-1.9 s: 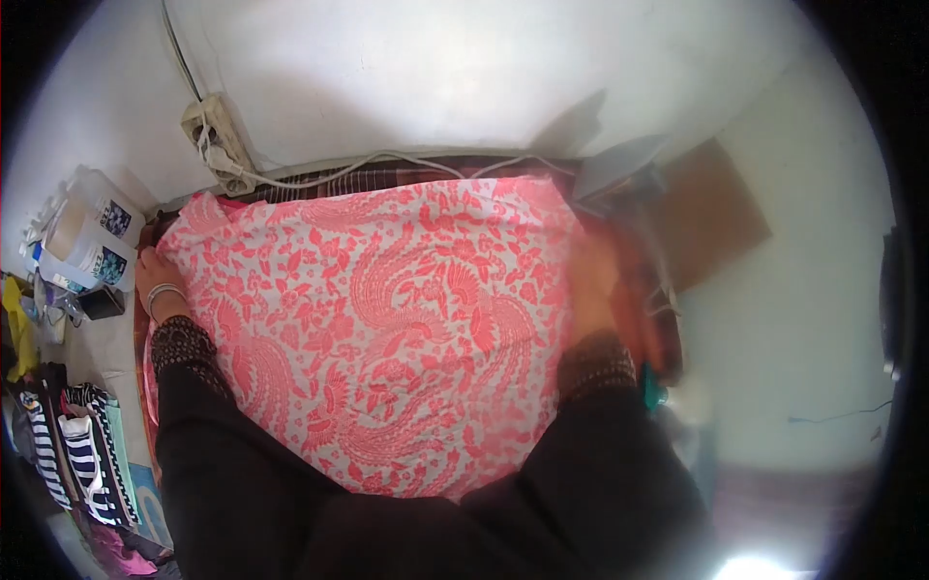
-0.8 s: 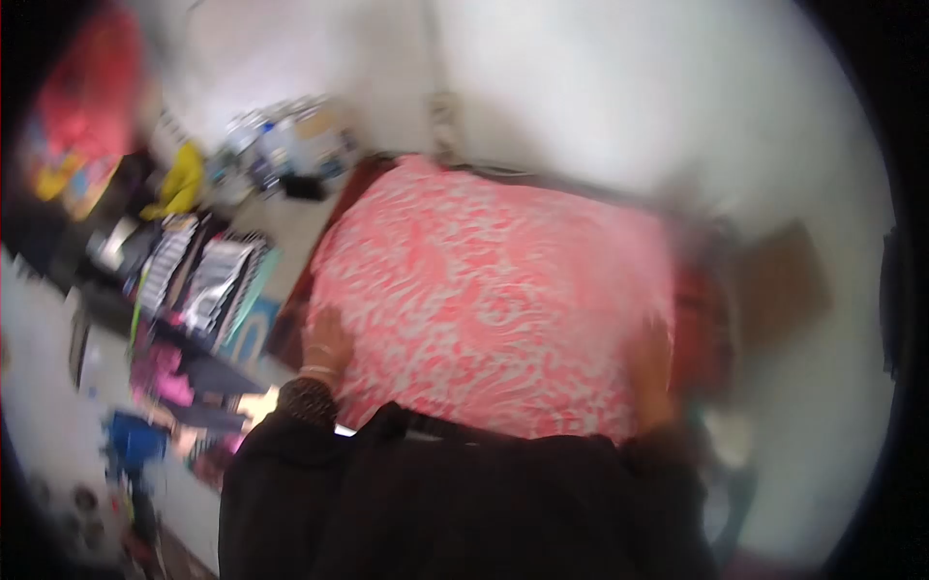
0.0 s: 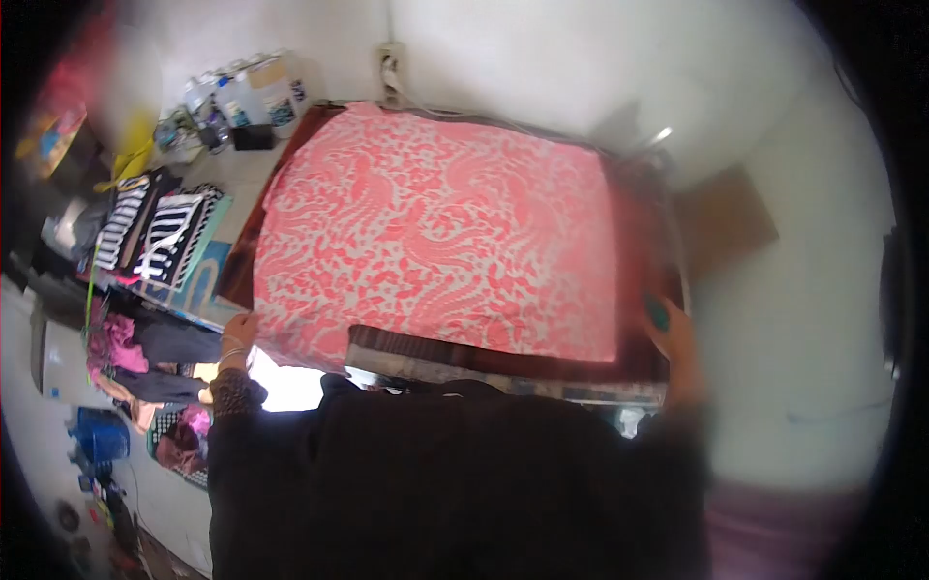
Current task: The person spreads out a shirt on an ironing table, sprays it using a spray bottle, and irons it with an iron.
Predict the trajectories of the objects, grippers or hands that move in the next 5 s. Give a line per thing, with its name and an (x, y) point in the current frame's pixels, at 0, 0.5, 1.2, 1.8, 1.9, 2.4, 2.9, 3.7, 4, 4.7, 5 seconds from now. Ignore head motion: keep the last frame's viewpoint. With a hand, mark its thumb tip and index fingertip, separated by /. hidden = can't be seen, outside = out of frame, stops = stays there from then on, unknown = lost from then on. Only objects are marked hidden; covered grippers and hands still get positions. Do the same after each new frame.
pink and white patterned shirt: (428, 232) (425, 233) (369, 228) (393, 221) (406, 223) (441, 232) (457, 230) (457, 230) (457, 230) (415, 230) (404, 233)
white spray bottle with green nozzle: (663, 333) (597, 339) (354, 207) (490, 207) (506, 247) (637, 265) (701, 429) hidden hidden hidden hidden
corded clothes iron: (642, 164) (642, 164) (642, 164) (642, 164) (642, 164) (642, 164) (642, 164) (642, 164) (649, 169) (442, 301) (394, 285)
left hand: (256, 314)/(253, 321) (244, 309)/(254, 321) (246, 312)/(256, 319) (245, 311)/(256, 320) (247, 311)/(256, 321) (252, 298)/(245, 304) (426, 294)/(407, 258) (431, 297)/(412, 260) (434, 296)/(414, 260) (339, 332)/(333, 327) (328, 341)/(325, 336)
right hand: (649, 319)/(663, 294) (555, 316)/(542, 298) (310, 204)/(309, 196) (444, 166)/(441, 159) (452, 211)/(446, 204) (620, 219)/(622, 204) (729, 387)/(727, 374) (715, 286)/(713, 285) (655, 169)/(656, 163) (432, 307)/(447, 288) (382, 280)/(401, 263)

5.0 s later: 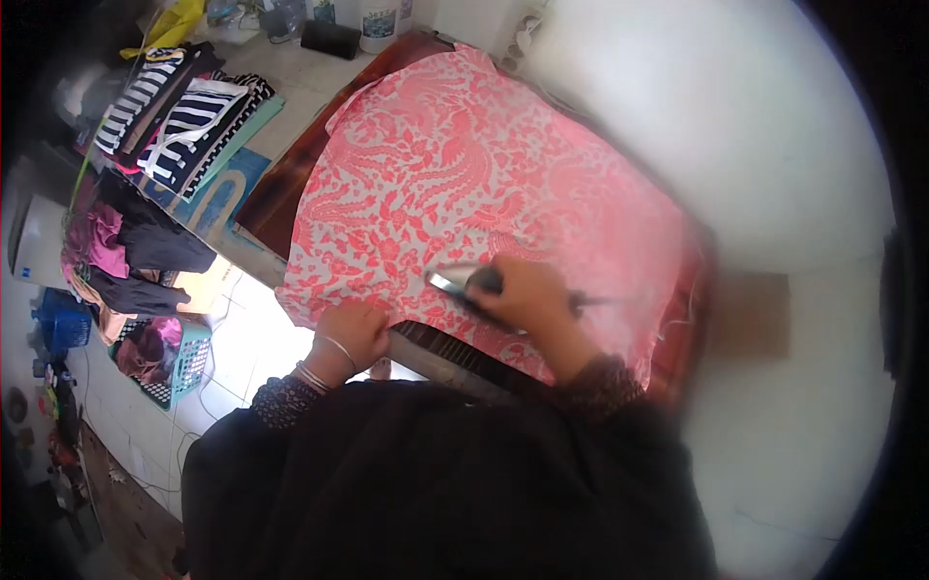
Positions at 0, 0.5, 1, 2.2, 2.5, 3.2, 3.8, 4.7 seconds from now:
pink and white patterned shirt: (479, 215) (474, 209) (476, 211) (485, 225) (496, 226) stops
corded clothes iron: (479, 291) (437, 292) (438, 283) (597, 321) (593, 384) (649, 355) (648, 336) (632, 292)
left hand: (381, 331)/(378, 323) (309, 202)/(293, 198) (302, 201)/(294, 196) (300, 198)/(290, 178) (492, 282)/(495, 243) unknown
right hand: (478, 290)/(500, 274) (428, 292)/(460, 277) (433, 287)/(465, 274) (596, 308)/(610, 303) (596, 386)/(611, 372) (656, 340)/(665, 335) (657, 318)/(667, 317) (634, 283)/(650, 287)

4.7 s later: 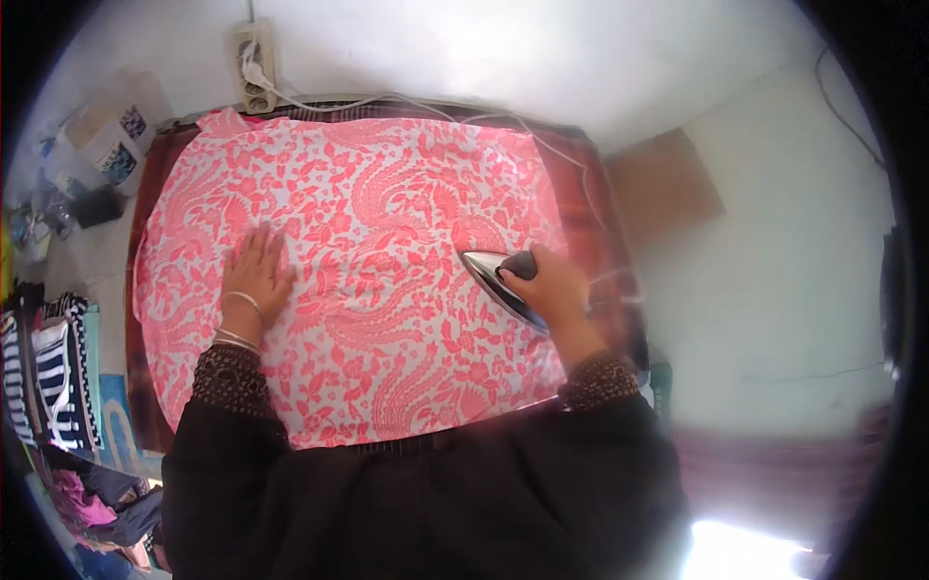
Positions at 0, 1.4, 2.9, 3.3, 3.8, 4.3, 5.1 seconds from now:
corded clothes iron: (509, 286) (543, 328) (485, 241) (545, 224) (562, 223) (584, 250) (511, 207)
left hand: (291, 271)/(280, 231) (234, 239)/(216, 204) stops
right hand: (506, 275)/(529, 261) (548, 322)/(571, 311) (475, 236)/(489, 225) (545, 195)/(565, 192) (566, 199)/(586, 194) (581, 233)/(597, 228) (511, 198)/(528, 190)

